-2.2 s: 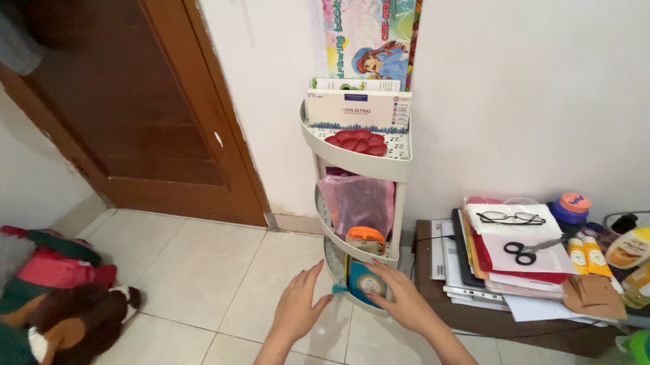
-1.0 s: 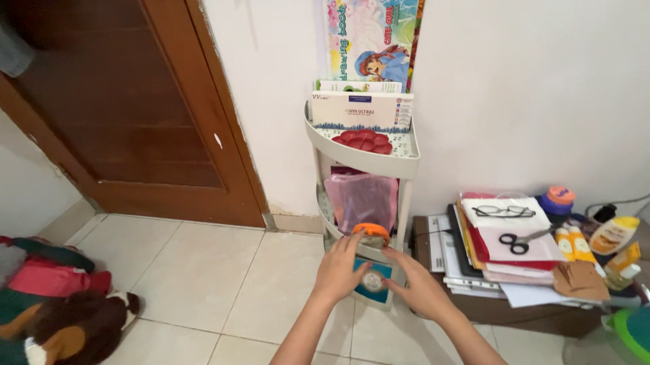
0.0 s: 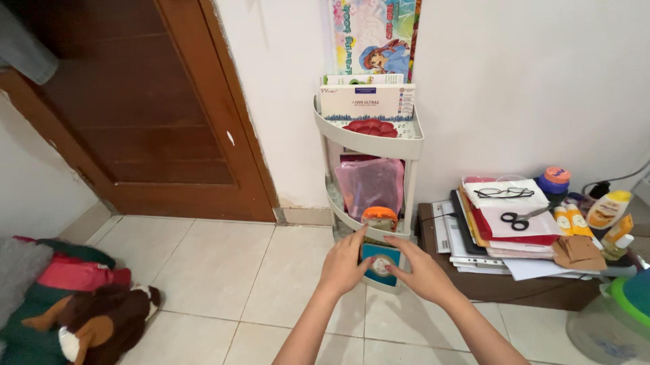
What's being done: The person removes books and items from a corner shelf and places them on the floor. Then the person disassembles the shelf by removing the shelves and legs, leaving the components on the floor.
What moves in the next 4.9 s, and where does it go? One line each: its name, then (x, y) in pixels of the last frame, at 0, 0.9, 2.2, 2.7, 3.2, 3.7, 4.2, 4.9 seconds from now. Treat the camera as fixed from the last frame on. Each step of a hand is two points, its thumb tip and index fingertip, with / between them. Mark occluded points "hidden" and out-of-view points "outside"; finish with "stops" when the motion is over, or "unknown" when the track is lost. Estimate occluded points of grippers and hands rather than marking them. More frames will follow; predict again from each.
white box with green booklet: (367, 101) (367, 101) (329, 13) (278, 61) (296, 150) (284, 202) (273, 300) (276, 320)
red flower-shaped paint palette: (371, 129) (371, 129) (371, 129) (367, 121) (309, 114) (274, 184) (277, 298) hidden
left hand: (373, 259)/(364, 225) (355, 237)/(351, 218) (337, 47)/(312, 41) (283, 65)/(280, 74) (266, 128)/(295, 131) (271, 187)/(282, 182) (271, 275)/(266, 278) (293, 142)/(274, 135)
right hand: (387, 268)/(386, 237) (400, 56)/(415, 36) (402, 89)/(415, 75) (389, 111)/(395, 113) (341, 96)/(348, 94) (296, 165)/(303, 161) (369, 86)/(376, 84) (408, 72)/(432, 62)

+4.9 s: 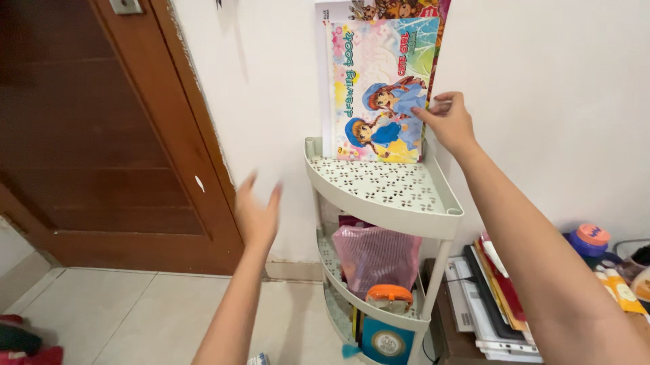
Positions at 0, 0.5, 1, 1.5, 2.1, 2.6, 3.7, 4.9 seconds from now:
stack of colorful drawing books: (380, 86) (379, 99) (354, 46) (248, 198) (301, 325) outside outside outside
orange toy tablet: (389, 298) (389, 298) (389, 298) (389, 298) (389, 298) (389, 298) (389, 298) (299, 362)
left hand: (277, 193)/(254, 182) (340, 114)/(290, 94) (300, 82)/(285, 76) (192, 224)/(197, 213) (262, 347)/(270, 346) outside (307, 348)/(301, 326) (293, 362)/(292, 348)
right hand: (414, 113)/(440, 102) (408, 104)/(409, 89) (401, 41)/(408, 23) (305, 172)/(310, 159) (329, 298)/(331, 284) (333, 354)/(336, 337) (323, 343)/(323, 330) (324, 350)/(325, 327)

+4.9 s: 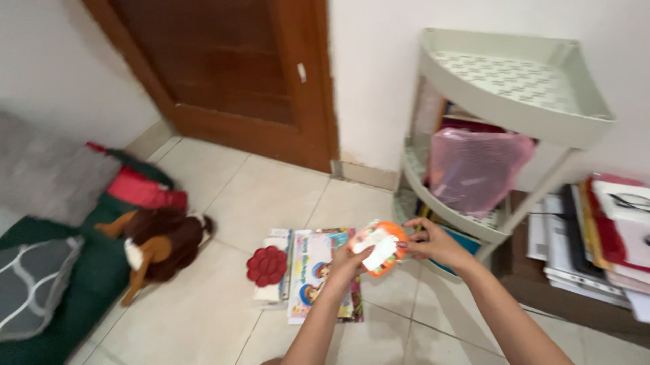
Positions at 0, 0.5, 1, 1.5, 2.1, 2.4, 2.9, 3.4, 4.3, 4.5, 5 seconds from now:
orange toy tablet: (379, 248) (268, 268) stops
pink mesh zipper pouch: (477, 170) (477, 170) (477, 170) (478, 169) (457, 188) (420, 218) (318, 278) (324, 278) stops
book stack with magenta cartoon cover: (472, 126) (472, 126) (472, 126) (472, 126) (472, 126) (472, 126) (472, 126) (481, 170) (461, 175) (453, 178) (387, 220)
left hand: (370, 250)/(369, 240) (264, 262)/(246, 267) (311, 219)/(289, 212) (472, 169)/(472, 132) (435, 193)/(421, 155) (397, 257)/(389, 230) (318, 284)/(314, 294) (348, 273)/(322, 261) (449, 196)/(449, 158) (436, 193)/(439, 153) (369, 213)/(353, 188)
right hand: (403, 245)/(405, 229) (397, 255)/(397, 242) (450, 224)/(454, 210) (489, 171)/(506, 132) (497, 196)/(488, 185) (447, 194)/(449, 184) (435, 201)/(443, 183) (469, 158)/(500, 113) (477, 198)/(487, 172) (477, 200)/(475, 159) (413, 203)/(425, 138)

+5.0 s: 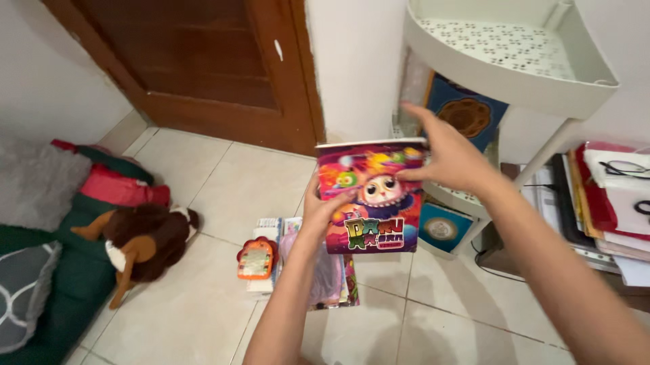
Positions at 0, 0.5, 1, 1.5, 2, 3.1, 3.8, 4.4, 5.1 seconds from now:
pink mesh zipper pouch: (317, 269) (317, 269) (309, 257) (295, 242) (232, 241) (197, 261) (237, 262) (228, 257) (228, 257)
book stack with magenta cartoon cover: (371, 198) (372, 256) (381, 253) (367, 244) (302, 256) stops
book stack with blue Quran: (465, 116) (465, 116) (465, 116) (465, 116) (465, 116) (465, 116) (465, 116) (458, 124) (450, 129)
left hand: (352, 193)/(336, 168) (358, 247)/(356, 248) (338, 307)/(324, 265) (293, 268)/(293, 251) (236, 275)/(237, 256) (194, 282)/(195, 265) (241, 262)/(237, 244) (453, 124)/(419, 95) (449, 127)/(438, 86)
right hand: (396, 179)/(406, 109) (390, 264)/(385, 261) (397, 262)/(394, 262) (385, 254)/(380, 254) (316, 268)/(329, 260) (337, 271)/(347, 264) (366, 259)/(369, 247) (500, 101)/(520, 94) (477, 116)/(497, 113)

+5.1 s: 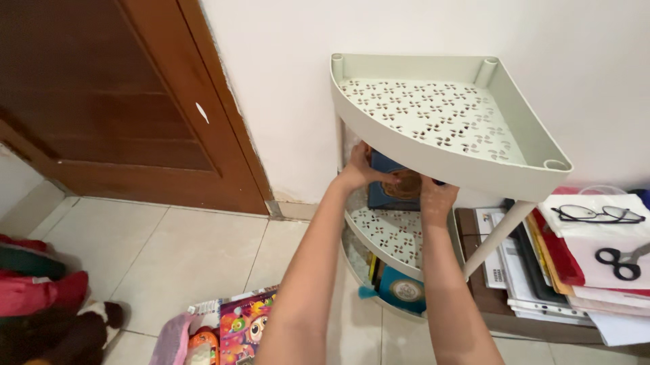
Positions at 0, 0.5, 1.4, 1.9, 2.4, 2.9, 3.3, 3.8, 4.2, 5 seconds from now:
book stack with blue Quran: (399, 182) (376, 209) outside (244, 344) (245, 345) (201, 352) (165, 358) stops
left hand: (398, 181)/(381, 137) (358, 222)/(343, 191) (287, 362)/(278, 356) (257, 350)/(223, 328) (288, 353)/(255, 321) outside/(217, 326) outside/(186, 328) (341, 304)/(319, 274) (413, 286)/(379, 243) (408, 291)/(381, 253)
right hand: (424, 165)/(444, 160) (408, 210)/(433, 171) (311, 345)/(339, 326) (252, 322)/(283, 306) (315, 327)/(320, 333) (274, 340)/(281, 342) (241, 350)/(251, 352) (370, 304)/(393, 286) (422, 270)/(439, 263) (444, 276)/(446, 269)

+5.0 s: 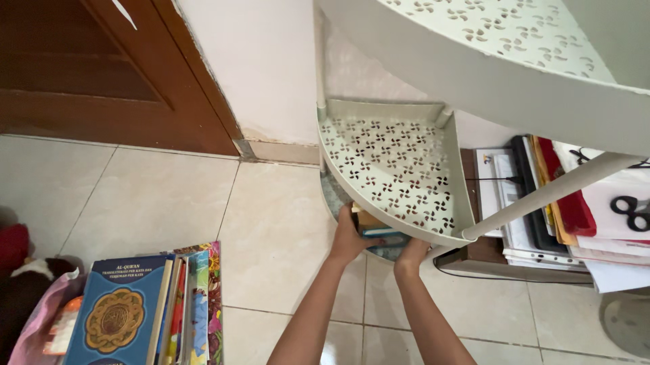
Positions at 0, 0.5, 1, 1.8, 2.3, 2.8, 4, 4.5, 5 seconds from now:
book stack with turquoise cover: (382, 229) (360, 238) (349, 254) (274, 297) (238, 313) stops
stack of orange and maroon books: (341, 194) (341, 194) (341, 194) (341, 194) (341, 194) (341, 194) (392, 251) (402, 260) (376, 280)
left hand: (386, 242)/(358, 202) (370, 256)/(340, 220) (351, 265)/(334, 231) (254, 285)/(234, 269) (255, 327)/(227, 299) (351, 245)/(331, 211) (374, 261)/(360, 211) (373, 273)/(377, 230) (350, 305)/(349, 267)
right hand: (423, 225)/(425, 217) (394, 240)/(405, 226) (378, 269)/(387, 237) (278, 278)/(292, 258) (248, 290)/(267, 284) (403, 212)/(412, 207) (422, 248)/(426, 234) (430, 262)/(425, 251) (408, 285)/(408, 266)

